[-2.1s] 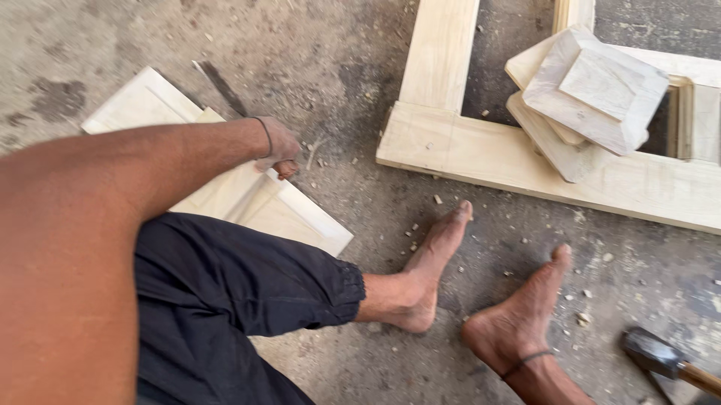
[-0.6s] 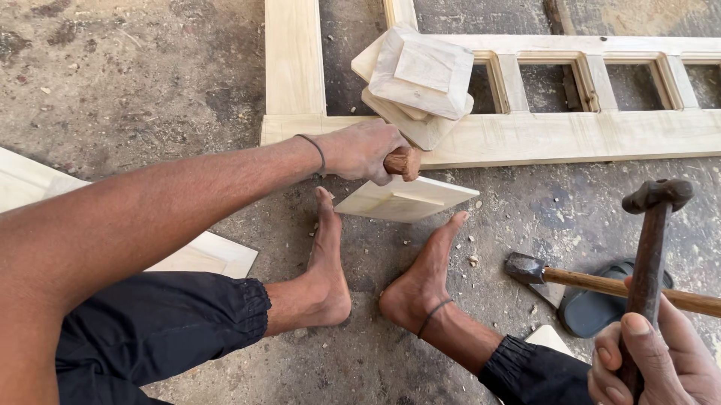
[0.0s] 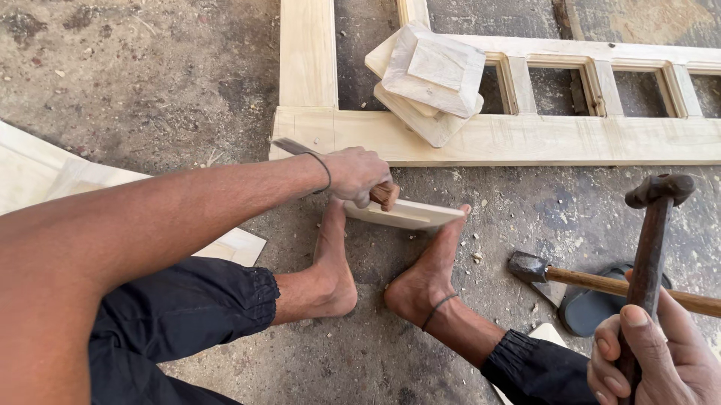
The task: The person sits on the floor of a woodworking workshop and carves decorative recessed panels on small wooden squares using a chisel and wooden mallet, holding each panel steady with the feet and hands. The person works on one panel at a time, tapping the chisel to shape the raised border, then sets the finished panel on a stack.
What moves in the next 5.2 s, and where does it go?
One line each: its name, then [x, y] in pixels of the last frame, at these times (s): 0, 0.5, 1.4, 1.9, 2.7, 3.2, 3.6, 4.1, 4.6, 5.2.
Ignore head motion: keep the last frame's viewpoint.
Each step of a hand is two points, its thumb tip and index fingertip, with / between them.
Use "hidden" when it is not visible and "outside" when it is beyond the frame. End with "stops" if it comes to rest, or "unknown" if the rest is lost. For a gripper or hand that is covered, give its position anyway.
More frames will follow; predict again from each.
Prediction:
wooden-handled chisel: [336, 172] [349, 171] [463, 137] [489, 125] [458, 149] [456, 148] [463, 159] [475, 154] [490, 156] [498, 156]
dark-handled ball-peen hammer: [647, 278] [639, 273] [643, 270] [632, 274] [628, 288] [625, 287] [661, 230] [624, 174] [608, 190] outside
left hand: [358, 205]/[367, 199] [367, 208]/[380, 197] [505, 152]/[495, 134] [547, 119]/[532, 108] [492, 127]/[483, 140] [489, 125]/[480, 139] [502, 143]/[491, 155] [518, 141]/[510, 138] [533, 151]/[522, 141] [542, 152]/[532, 139]
right hand: [638, 314]/[634, 283] [633, 312]/[628, 283] [635, 307]/[632, 280] [630, 310]/[621, 280] [628, 312]/[622, 276] [624, 308]/[616, 275] [649, 262]/[666, 202] [623, 212]/[627, 142] [618, 239]/[622, 173] [650, 229]/[660, 174]

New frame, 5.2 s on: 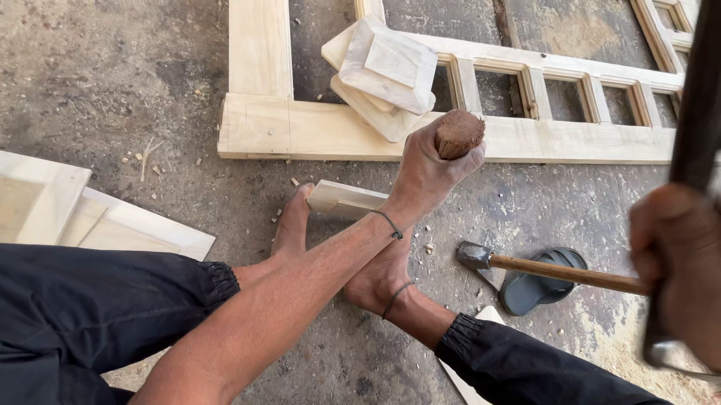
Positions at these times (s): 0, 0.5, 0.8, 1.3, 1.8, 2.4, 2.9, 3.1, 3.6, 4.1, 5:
wooden-handled chisel: [449, 152] [453, 151] [450, 150] [434, 139] [434, 140] [442, 153] [441, 148] [440, 147] [438, 149] [440, 149] [426, 140]
dark-handled ball-peen hammer: [693, 169] [554, 199] [567, 205] [575, 219] [569, 212] [535, 195] [547, 185] [671, 198] [539, 201] [551, 188] [606, 209]
left hand: [488, 150]/[480, 137] [484, 157]/[478, 146] [490, 150]/[479, 144] [471, 134]/[459, 123] [470, 135]/[461, 123] [481, 155]/[474, 129] [478, 150]/[471, 123] [475, 150]/[466, 130] [478, 148]/[468, 134] [477, 149]/[467, 138] [465, 135]/[453, 124]
right hand: [576, 219]/[584, 171] [568, 225]/[588, 203] [566, 248]/[589, 192] [572, 264]/[599, 211] [571, 260]/[595, 203] [535, 242]/[548, 185] [556, 232]/[562, 169] [544, 229]/[546, 163] [550, 224]/[551, 193] [553, 236]/[560, 173] [600, 241]/[627, 174]

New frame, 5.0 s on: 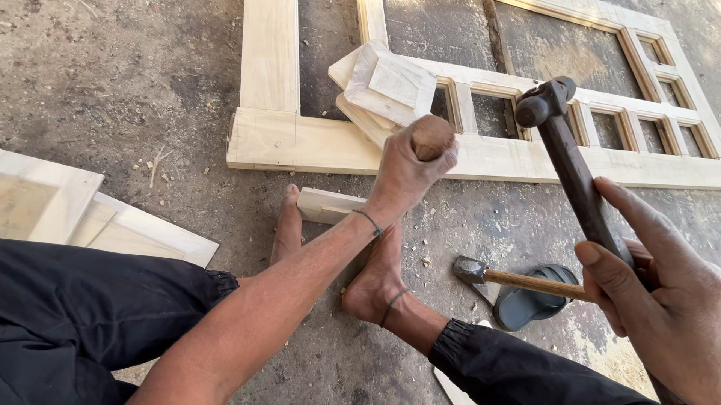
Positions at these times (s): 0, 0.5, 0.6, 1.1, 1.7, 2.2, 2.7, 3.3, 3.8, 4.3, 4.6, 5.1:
wooden-handled chisel: [425, 156] [425, 158] [421, 156] [425, 161] [434, 170] [440, 168] [439, 166] [448, 166] [455, 164] [461, 168] [467, 171] [478, 172]
dark-handled ball-peen hammer: [594, 225] [588, 226] [584, 226] [609, 222] [518, 217] [546, 208] [597, 202] [663, 262] [539, 246] [593, 253] [583, 257] [543, 280]
left hand: [461, 153]/[451, 143] [462, 154]/[452, 145] [456, 148]/[445, 142] [461, 156]/[449, 151] [475, 174]/[470, 155] [473, 169]/[469, 145] [474, 168]/[467, 154] [479, 173]/[472, 156] [479, 177]/[475, 162] [492, 174]/[488, 159] [492, 176]/[487, 158] [499, 182]/[498, 164]
right hand: [588, 255]/[612, 193] [578, 258]/[603, 199] [577, 259]/[601, 201] [578, 242]/[608, 172] [525, 254]/[524, 195] [551, 252]/[559, 201] [556, 252]/[566, 197] [570, 257]/[592, 206] [553, 261]/[570, 242] [584, 266]/[619, 218] [578, 270]/[605, 227] [554, 263]/[568, 214]

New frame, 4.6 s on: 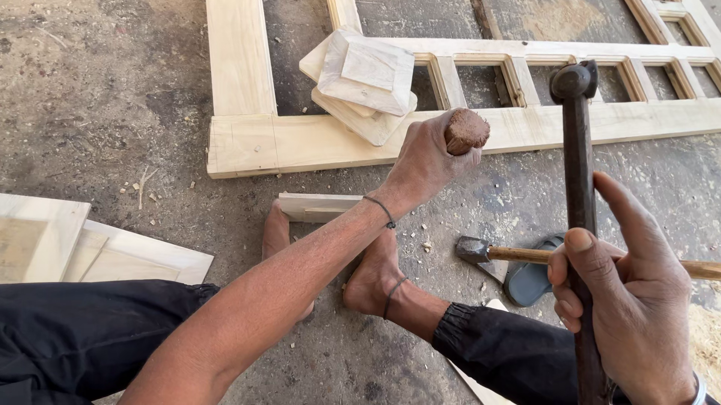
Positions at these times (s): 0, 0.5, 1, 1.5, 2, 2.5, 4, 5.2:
wooden-handled chisel: [453, 150] [466, 149] [457, 171] [408, 127] [392, 93] [378, 133] [339, 143] [332, 134]
dark-handled ball-peen hammer: [581, 225] [540, 254] [568, 243] [570, 235] [565, 217] [561, 216] [461, 184] [513, 155]
left hand: [480, 151]/[473, 132] [489, 156]/[486, 137] [491, 181]/[480, 160] [451, 112]/[440, 99] [464, 68]/[454, 52] [440, 127]/[426, 118] [384, 150]/[387, 134] [377, 129]/[374, 114]
right hand: [576, 240]/[604, 190] [549, 235]/[560, 181] [560, 243]/[581, 189] [570, 247]/[590, 201] [566, 245]/[588, 206] [562, 247]/[582, 212] [474, 218]/[478, 169] [511, 191]/[506, 231]

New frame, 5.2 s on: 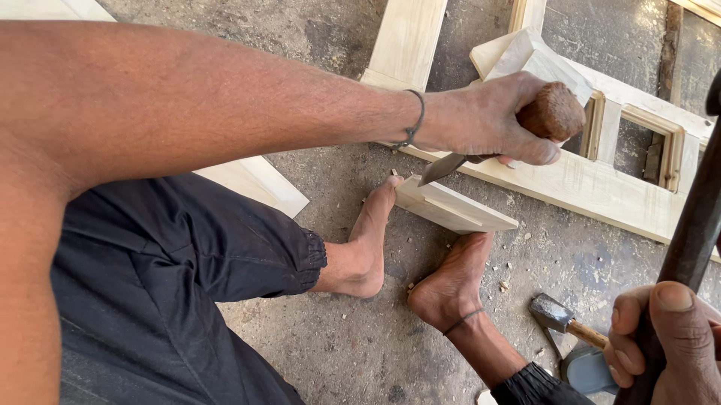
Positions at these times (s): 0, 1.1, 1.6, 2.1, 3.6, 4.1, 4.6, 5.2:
wooden-handled chisel: [496, 143] [496, 148] [494, 142] [482, 140] [467, 126] [466, 126] [470, 118] [502, 147]
dark-handled ball-peen hammer: [687, 253] [629, 242] [678, 328] [634, 256] [630, 226] [640, 200] [664, 212] [683, 264]
left hand: [556, 161]/[552, 142] [555, 167]/[553, 142] [550, 162]/[549, 141] [541, 159]/[539, 137] [523, 130]/[520, 112] [517, 125]/[513, 109] [522, 119]/[517, 99] [565, 167]/[563, 145]
right hand: [666, 290]/[626, 322] [630, 291]/[652, 255] [690, 265]/[641, 298] [636, 275]/[637, 276] [622, 269]/[667, 210] [618, 241]/[665, 176] [639, 259]/[717, 206] [662, 305]/outside

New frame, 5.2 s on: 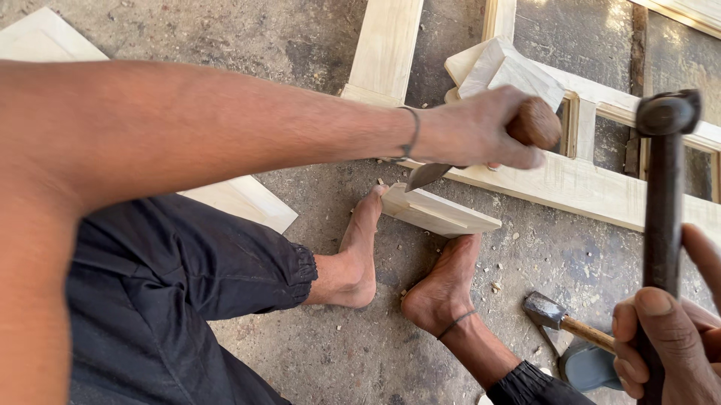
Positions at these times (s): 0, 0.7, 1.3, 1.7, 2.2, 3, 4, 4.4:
wooden-handled chisel: [479, 151] [535, 185] [497, 171] [495, 170] [467, 168] [387, 164] [428, 109] [407, 57]
dark-handled ball-peen hammer: [660, 253] [664, 304] [643, 298] [650, 291] [571, 290] [643, 317] [655, 279] [487, 169]
small square wooden panel: [438, 213] [438, 213] [438, 213] [438, 213] [438, 213] [433, 214] [554, 220] [455, 209]
left hand: [540, 167]/[537, 145] [552, 216]/[557, 193] [557, 194]/[566, 173] [556, 193]/[559, 173] [519, 193]/[525, 180] [408, 204]/[427, 206] [452, 154]/[470, 141] [416, 85]/[416, 79]
right hand: [643, 294]/[702, 254] [637, 323]/[671, 283] [640, 320]/[669, 283] [634, 312]/[673, 268] [572, 303]/[593, 262] [650, 328]/[666, 283] [621, 242]/[667, 240] [472, 196]/[491, 174]

